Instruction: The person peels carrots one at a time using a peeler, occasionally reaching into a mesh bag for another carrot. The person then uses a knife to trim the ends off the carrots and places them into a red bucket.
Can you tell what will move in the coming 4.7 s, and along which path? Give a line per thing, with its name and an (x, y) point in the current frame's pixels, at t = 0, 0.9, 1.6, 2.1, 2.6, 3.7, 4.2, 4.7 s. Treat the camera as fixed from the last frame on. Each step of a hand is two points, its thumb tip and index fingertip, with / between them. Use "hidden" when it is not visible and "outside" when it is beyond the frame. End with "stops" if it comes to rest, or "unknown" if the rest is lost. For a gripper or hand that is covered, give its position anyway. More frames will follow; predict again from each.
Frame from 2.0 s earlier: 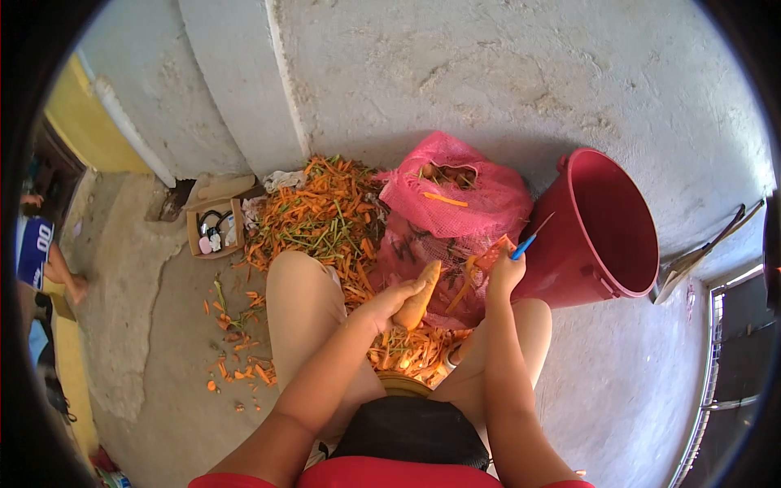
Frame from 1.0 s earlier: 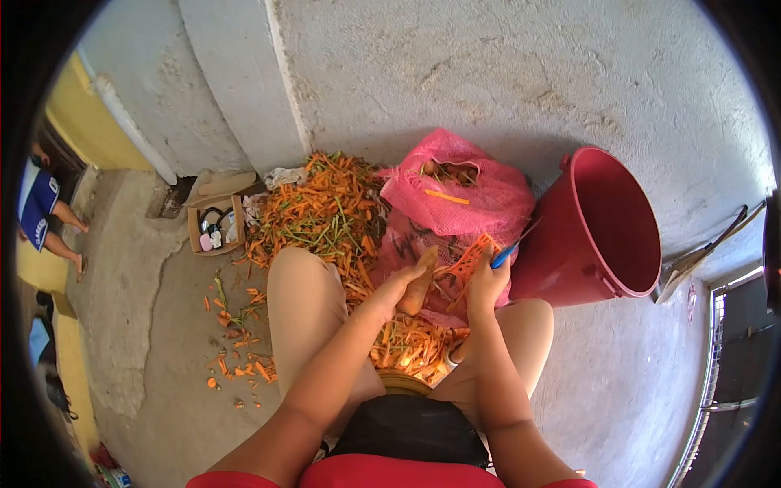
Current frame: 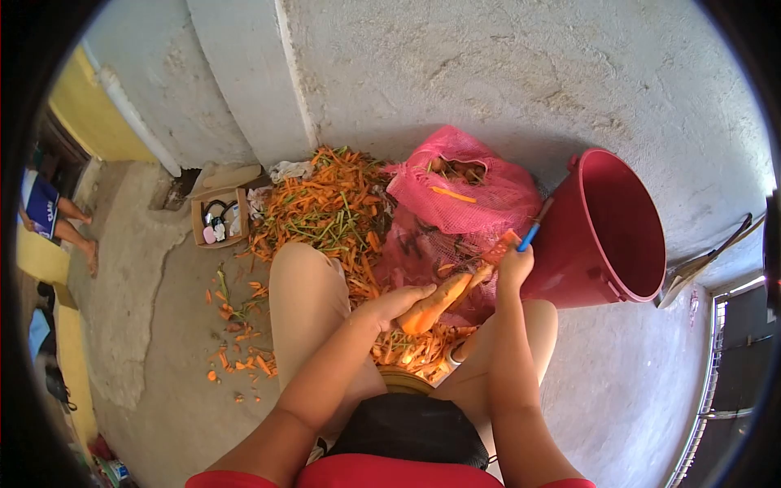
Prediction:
orange plastic peeler: (498, 251) (449, 264) (458, 262) (481, 252) (435, 276) (484, 252) (437, 275) (515, 248)
blue-handled knife: (533, 231) (481, 245) (493, 244) (520, 244) (465, 260) (517, 238) (472, 261) (552, 241)
left hand: (430, 282)/(440, 298) (427, 275)/(442, 291) (427, 274)/(442, 291) (426, 276)/(441, 291) (426, 273)/(442, 284) (429, 280)/(440, 296) (426, 269)/(441, 282) (428, 276)/(440, 293)
right hand: (515, 237)/(512, 244) (467, 245)/(471, 252) (482, 244)/(483, 252) (500, 241)/(497, 243) (451, 259)/(454, 261) (500, 245)/(502, 245) (457, 257)/(458, 260) (534, 239)/(530, 244)

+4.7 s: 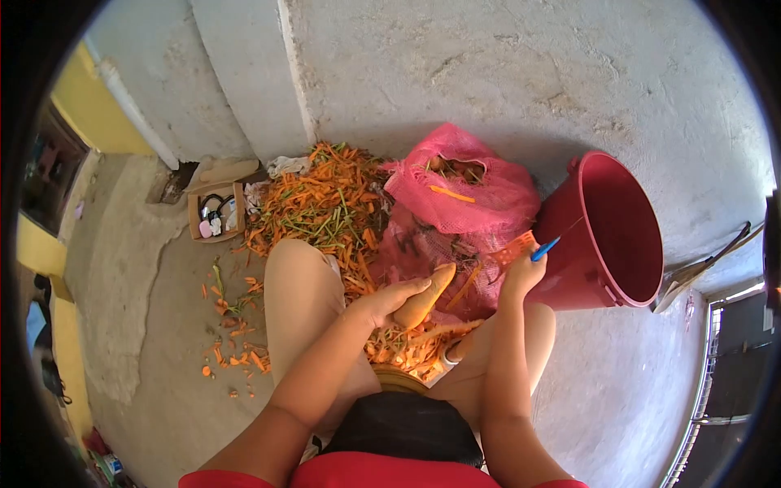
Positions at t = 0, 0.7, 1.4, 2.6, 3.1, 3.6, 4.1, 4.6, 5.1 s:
large carrot: (425, 296) (429, 302) (432, 302) (421, 289) (428, 304) (417, 311) (429, 297) stops
orange plastic peeler: (512, 250) (518, 253) (484, 256) (452, 270) (514, 253) (437, 278) (484, 253) (467, 257) (474, 253)
blue-handled knife: (550, 244) (556, 245) (521, 243) (490, 258) (552, 248) (469, 263) (520, 244) (498, 254) (513, 250)
left hand: (424, 276)/(436, 294) (429, 281)/(439, 299) (432, 280)/(446, 299) (418, 268)/(433, 282) (432, 283)/(443, 310) (426, 278)/(439, 292) (434, 309)/(442, 288) (431, 315)/(443, 293) (433, 309)/(442, 283)
right hand: (532, 241)/(528, 246) (537, 245)/(532, 250) (502, 245)/(499, 252) (472, 252)/(467, 259) (532, 243)/(526, 248) (457, 259)/(459, 264) (496, 241)/(494, 245) (483, 247)/(484, 256) (491, 245)/(487, 256)

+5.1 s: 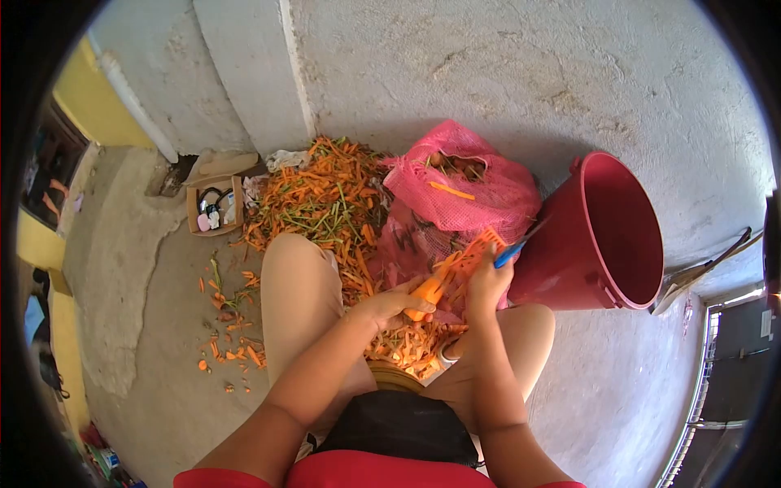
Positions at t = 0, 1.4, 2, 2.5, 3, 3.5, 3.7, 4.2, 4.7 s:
large carrot: (427, 293) (427, 287) (417, 296) (420, 292) (423, 299) (405, 272) (399, 266) (417, 290) (417, 295)
orange plastic peeler: (473, 251) (466, 253) (461, 256) (508, 241) (483, 247) (460, 273) (434, 303) (458, 262) (452, 263)
blue-handled knife: (514, 249) (495, 245) (494, 253) (536, 242) (508, 242) (481, 250) (439, 273) (490, 263) (483, 255)
left hand: (431, 307)/(440, 281) (426, 313)/(433, 293) (429, 305)/(431, 291) (427, 307)/(430, 295) (432, 312)/(433, 305) (405, 288)/(397, 274) (397, 281)/(388, 268) (423, 309)/(417, 291) (418, 310)/(411, 296)
right hand: (491, 244)/(487, 255) (483, 244)/(486, 249) (477, 246)/(478, 250) (523, 237)/(519, 243) (493, 241)/(495, 247) (469, 256)/(472, 264) (434, 285)/(439, 292) (476, 254)/(478, 258) (474, 251)/(479, 256)

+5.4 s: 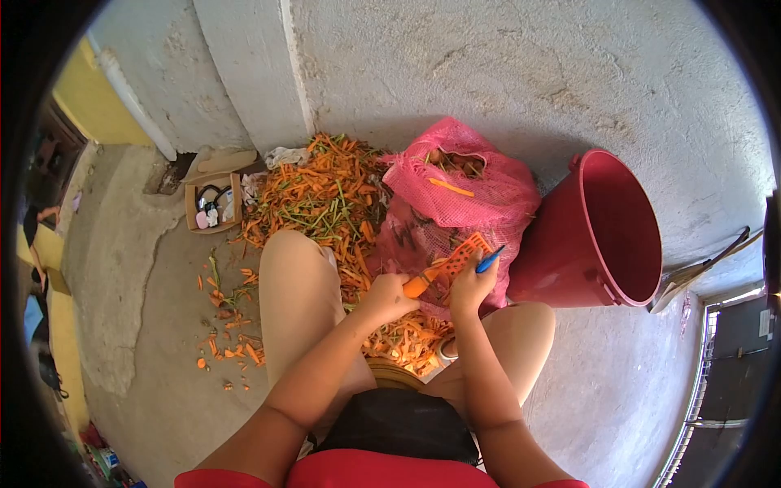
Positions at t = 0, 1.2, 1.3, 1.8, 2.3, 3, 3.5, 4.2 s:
large carrot: (415, 287) (400, 250) (415, 259) (423, 265) (410, 259) (412, 261) (416, 260) (555, 223)
orange plastic peeler: (460, 257) (410, 309) (401, 314) (450, 269) (429, 299) (425, 310) (394, 335) (558, 258)
blue-handled knife: (491, 259) (415, 281) (424, 276) (476, 246) (438, 274) (433, 280) (395, 307) (582, 243)
left hand: (416, 304)/(411, 290) (417, 262)/(418, 242) (430, 276)/(431, 258) (416, 281)/(416, 260) (407, 270)/(402, 258) (398, 265)/(397, 257) (415, 260)/(410, 251) (414, 270)/(411, 245)
right hand: (476, 250)/(477, 259) (407, 293)/(400, 297) (399, 283)/(389, 283) (456, 252)/(450, 255) (436, 286)/(437, 284) (428, 293)/(432, 301) (397, 321)/(396, 327) (569, 244)/(566, 245)

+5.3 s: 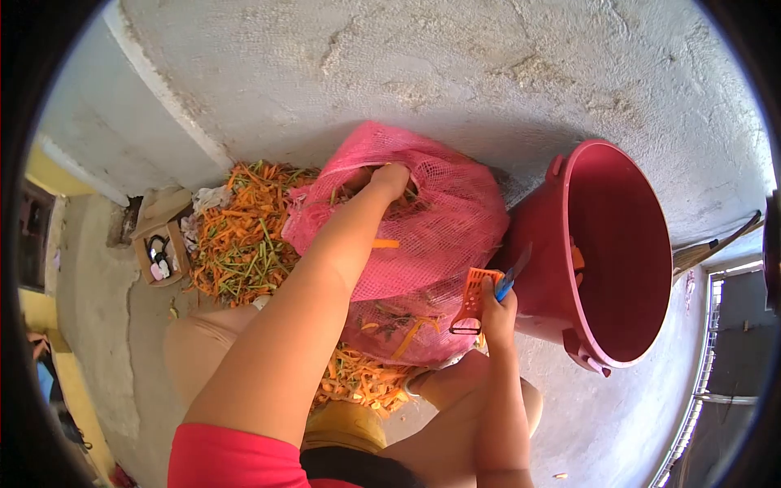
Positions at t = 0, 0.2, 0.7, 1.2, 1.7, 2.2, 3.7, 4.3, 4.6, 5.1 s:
small carrot: hidden hidden (313, 210) (328, 377) (320, 436) (317, 425) (325, 422) (327, 436) (322, 431) (325, 423)
orange plastic peeler: (476, 296) (480, 293) (472, 301) (411, 350) (323, 421) (406, 375) (424, 351) (412, 360) (334, 405) (402, 370)
blue-handled knife: (509, 279) (512, 275) (505, 277) (458, 328) (362, 410) (457, 373) (476, 347) (464, 348) (375, 398) (457, 365)
left hand: (397, 182)/(401, 179) (398, 179)/(400, 173) (314, 178)/(333, 193) (320, 350)/(338, 365) (317, 413)/(336, 430) (316, 401)/(331, 425) (318, 396)/(339, 420) (325, 409)/(338, 434) (317, 399)/(342, 412) (321, 397)/(342, 420)
right hand: (485, 278)/(481, 285) (489, 276)/(486, 285) (483, 280)/(478, 287) (427, 331)/(424, 345) (337, 409)/(339, 413) (429, 367)/(423, 368) (443, 343)/(439, 344) (435, 349)/(433, 353) (348, 393)/(350, 388) (426, 362)/(423, 361)

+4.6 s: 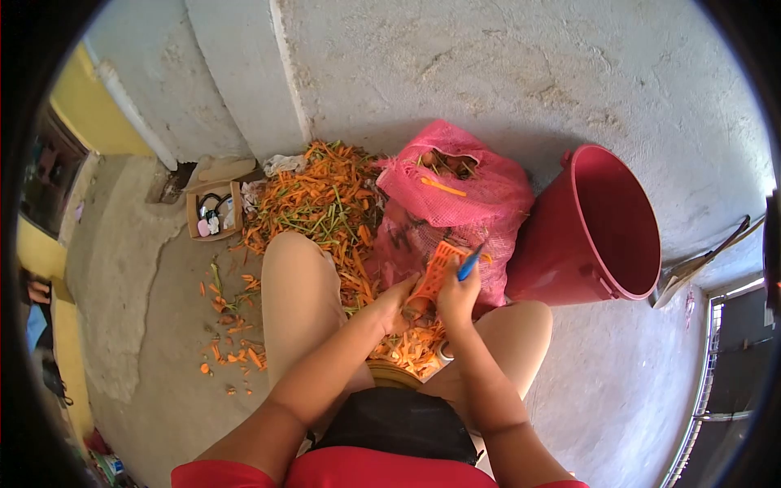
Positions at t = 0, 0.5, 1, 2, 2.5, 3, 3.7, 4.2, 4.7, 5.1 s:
orange plastic peeler: (436, 273) (483, 252) (459, 260) (495, 251) (434, 277) (488, 252) (436, 273) (450, 268) (462, 259) (441, 270)
blue-handled knife: (471, 261) (521, 243) (494, 248) (528, 246) (470, 265) (521, 243) (466, 260) (488, 257) (494, 249) (477, 258)
left hand: (421, 272)/(438, 285) (422, 272)/(436, 295) (429, 279)/(437, 303) (424, 273)/(432, 296) (421, 276)/(437, 290) (432, 288)/(441, 312) (423, 281)/(436, 295) (421, 279)/(433, 297) (426, 280)/(437, 298) (421, 277)/(436, 290)
right hand: (452, 258)/(451, 256) (501, 241)/(498, 244) (481, 246)/(481, 249) (513, 241)/(509, 244) (452, 261)/(452, 263) (509, 242)/(509, 244) (456, 257)/(459, 259) (468, 254)/(467, 257) (480, 246)/(481, 250) (460, 255)/(459, 260)

